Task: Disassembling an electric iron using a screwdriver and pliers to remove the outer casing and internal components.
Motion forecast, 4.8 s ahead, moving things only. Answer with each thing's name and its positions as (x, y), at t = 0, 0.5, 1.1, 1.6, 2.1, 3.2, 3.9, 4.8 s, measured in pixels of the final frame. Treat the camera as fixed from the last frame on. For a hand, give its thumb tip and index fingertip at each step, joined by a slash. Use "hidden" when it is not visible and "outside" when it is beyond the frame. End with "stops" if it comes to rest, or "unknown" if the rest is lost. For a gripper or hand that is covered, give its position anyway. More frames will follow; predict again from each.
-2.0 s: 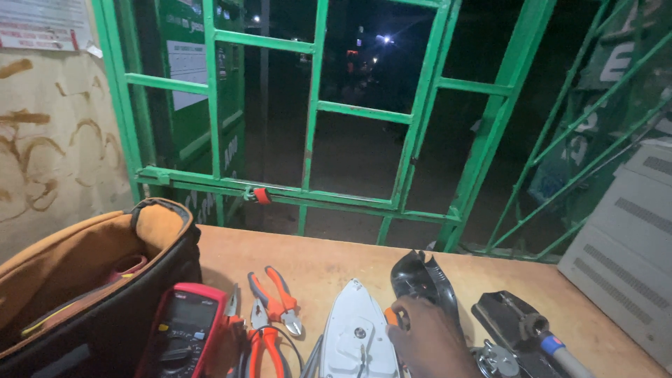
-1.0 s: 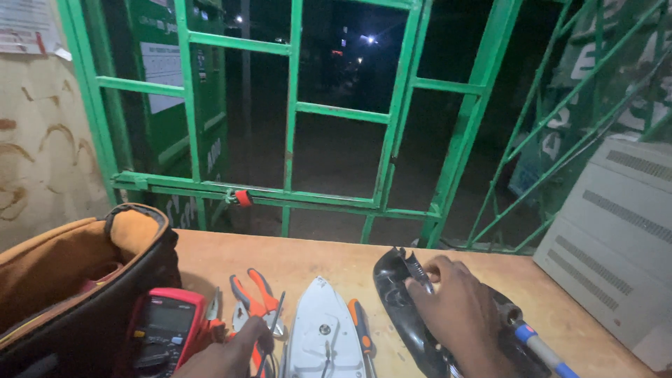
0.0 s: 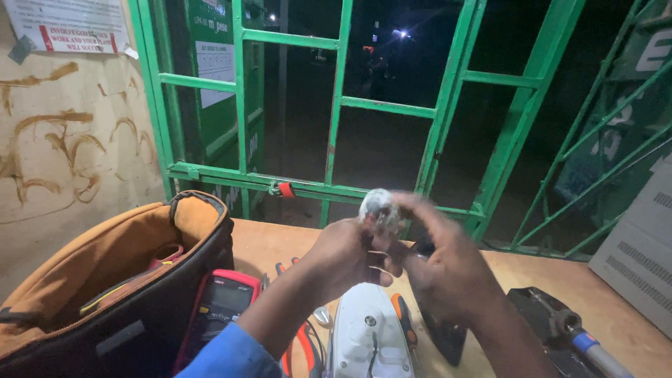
stars-and-stripes handled screwdriver: (378, 226) (445, 252) (442, 250) (441, 247) (435, 247) (406, 244) (417, 254) (404, 250)
left hand: (379, 226)/(386, 241) (379, 349)/(412, 344) (390, 346)/(399, 331) (385, 352)/(398, 330) (389, 349)/(399, 328) (405, 311)/(401, 316) (401, 306)/(417, 304) (413, 288)/(395, 293)
right hand: (376, 238)/(377, 205) (481, 185)/(431, 210) (487, 191)/(432, 226) (487, 192)/(432, 224) (472, 188)/(423, 222) (421, 171)/(412, 180) (436, 175)/(433, 185) (436, 166)/(401, 176)

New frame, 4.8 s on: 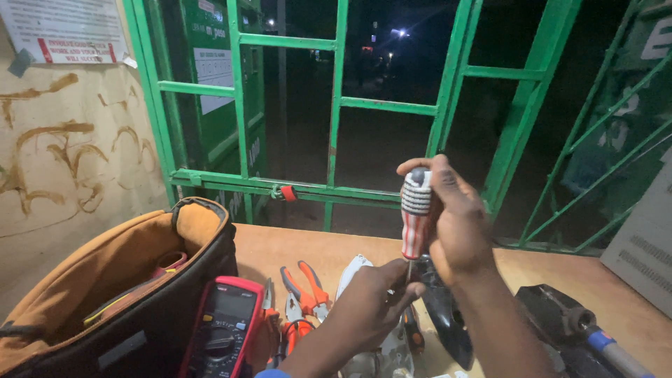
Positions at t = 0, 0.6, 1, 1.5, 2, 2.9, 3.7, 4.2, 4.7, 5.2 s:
stars-and-stripes handled screwdriver: (412, 247) (421, 246) (419, 244) (416, 240) (427, 241) (430, 242) (425, 241) (428, 246) (423, 248) (420, 244)
left hand: (422, 286)/(404, 291) (410, 300)/(419, 299) (411, 300)/(418, 299) (420, 303)/(396, 301) (429, 301)/(392, 305) (402, 316)/(409, 313) (415, 318)/(411, 318) (421, 319)/(395, 316) (395, 318)/(404, 313) (417, 315)/(412, 321)
right hand: (441, 161)/(405, 172) (387, 206)/(392, 204) (378, 217)/(390, 215) (383, 226)/(391, 228) (386, 220)/(392, 229) (388, 224)/(398, 228) (395, 221)/(399, 232) (393, 227)/(398, 238) (388, 230)/(395, 236) (387, 228)/(391, 239)

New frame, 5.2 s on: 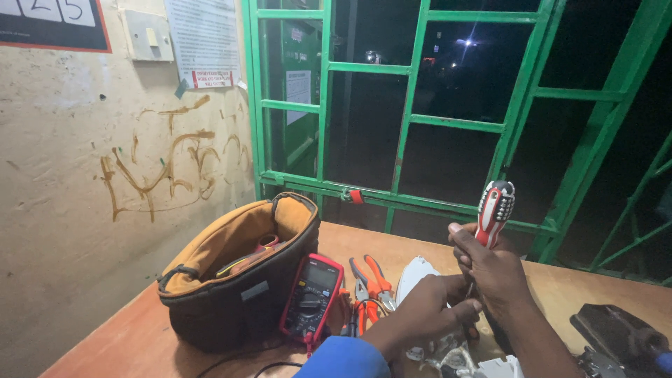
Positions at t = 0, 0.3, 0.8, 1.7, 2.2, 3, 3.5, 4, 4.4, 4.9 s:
left hand: (475, 304)/(470, 310) (479, 323)/(481, 323) (484, 300)/(451, 307) (480, 311)/(476, 309) (473, 301)/(467, 298) (486, 312)/(460, 301) (483, 302)/(460, 299) (482, 294)/(482, 296) (485, 291)/(455, 292) (485, 283)/(473, 282)
right hand: (452, 227)/(455, 237) (453, 228)/(449, 241) (463, 225)/(467, 234) (456, 230)/(460, 234) (457, 229)/(461, 235) (502, 208)/(498, 214) (524, 195)/(495, 195) (544, 187)/(484, 196) (536, 182)/(493, 191) (527, 184)/(507, 185)

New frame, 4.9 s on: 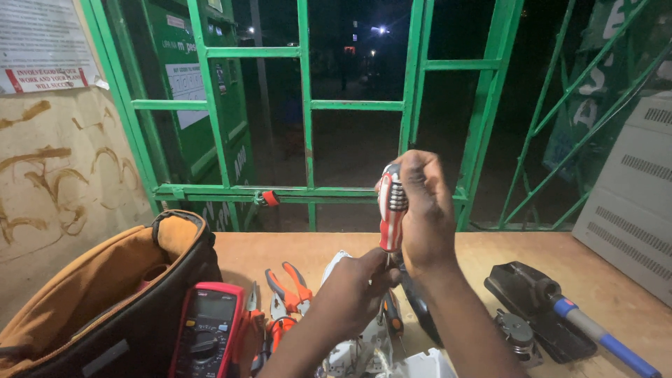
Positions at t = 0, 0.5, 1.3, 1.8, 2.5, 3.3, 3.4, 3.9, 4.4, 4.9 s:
stars-and-stripes handled screwdriver: (391, 239) (392, 237) (389, 232) (412, 233) (440, 220) (414, 232) (386, 240) (342, 253) (332, 254) (319, 246)
left hand: (396, 274)/(385, 275) (388, 276)/(404, 263) (400, 283)/(382, 281) (365, 313)/(383, 319) (365, 317)/(380, 316) (331, 297)/(367, 289) (309, 294)/(342, 294) (321, 317)/(329, 322) (322, 318)/(319, 327) (311, 318)/(313, 323)
right hand: (411, 162)/(397, 165) (422, 162)/(399, 167) (356, 185)/(385, 181) (429, 160)/(420, 169) (487, 138)/(464, 157) (463, 151)/(430, 172) (428, 163)/(392, 186) (366, 188)/(344, 200) (351, 187)/(338, 197) (335, 165)/(305, 197)

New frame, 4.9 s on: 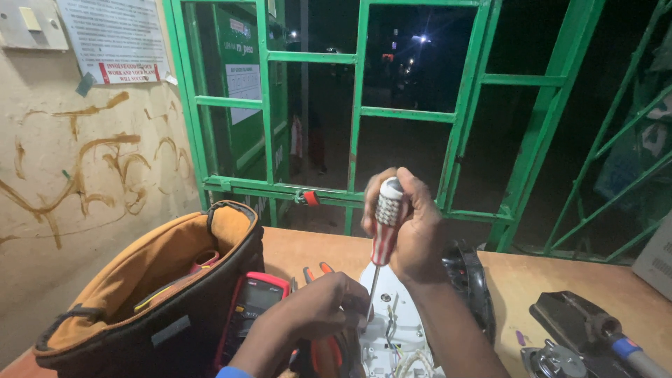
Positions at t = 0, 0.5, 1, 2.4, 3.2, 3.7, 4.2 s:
left hand: (355, 322)/(356, 327) (376, 305)/(383, 303) (385, 305)/(390, 308) (389, 298)/(377, 299) (390, 283)/(398, 284) (364, 293)/(385, 289) (401, 293)/(374, 295)
right hand: (404, 174)/(370, 203) (401, 166)/(372, 184) (389, 158)/(370, 191) (360, 222)/(378, 210) (391, 227)/(373, 201) (361, 240)/(379, 191) (349, 201)/(401, 204)

